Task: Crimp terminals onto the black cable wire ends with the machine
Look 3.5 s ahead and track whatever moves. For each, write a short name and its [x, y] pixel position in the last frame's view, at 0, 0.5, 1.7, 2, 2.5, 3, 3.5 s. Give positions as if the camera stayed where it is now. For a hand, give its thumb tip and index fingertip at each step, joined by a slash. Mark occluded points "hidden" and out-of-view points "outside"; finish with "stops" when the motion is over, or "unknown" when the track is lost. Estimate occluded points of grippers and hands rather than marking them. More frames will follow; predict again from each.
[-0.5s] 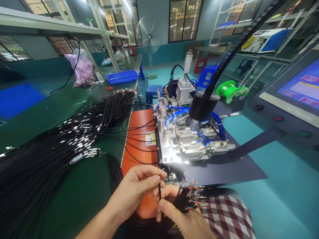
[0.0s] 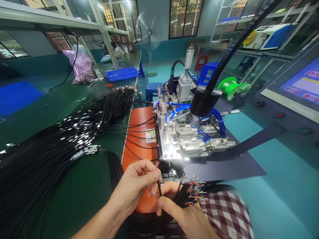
single black cable: [159, 189] [158, 187] [152, 200] [153, 201] [154, 195] [150, 204] [149, 201]
left hand: [162, 172]/[155, 177] [177, 187]/[171, 186] [168, 175]/[167, 186] [169, 177]/[167, 183] [181, 191]/[176, 194] [167, 175]/[164, 178] [167, 174]/[166, 182]
right hand: [159, 198]/[157, 198] [157, 201]/[159, 204] [160, 197]/[160, 200] [161, 197]/[159, 196] [154, 212]/[156, 197] [157, 200]/[157, 202] [158, 200]/[155, 202]

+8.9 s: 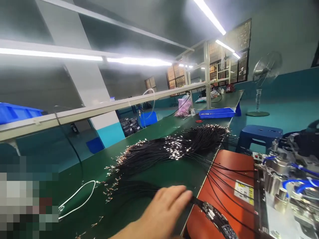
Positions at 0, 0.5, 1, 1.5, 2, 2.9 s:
bundle of black cables with stripped colored ends: [204, 208] [198, 191] outside outside outside outside
left hand: [180, 227]/[183, 186] [175, 182]/[169, 185] outside/[243, 224] outside outside outside

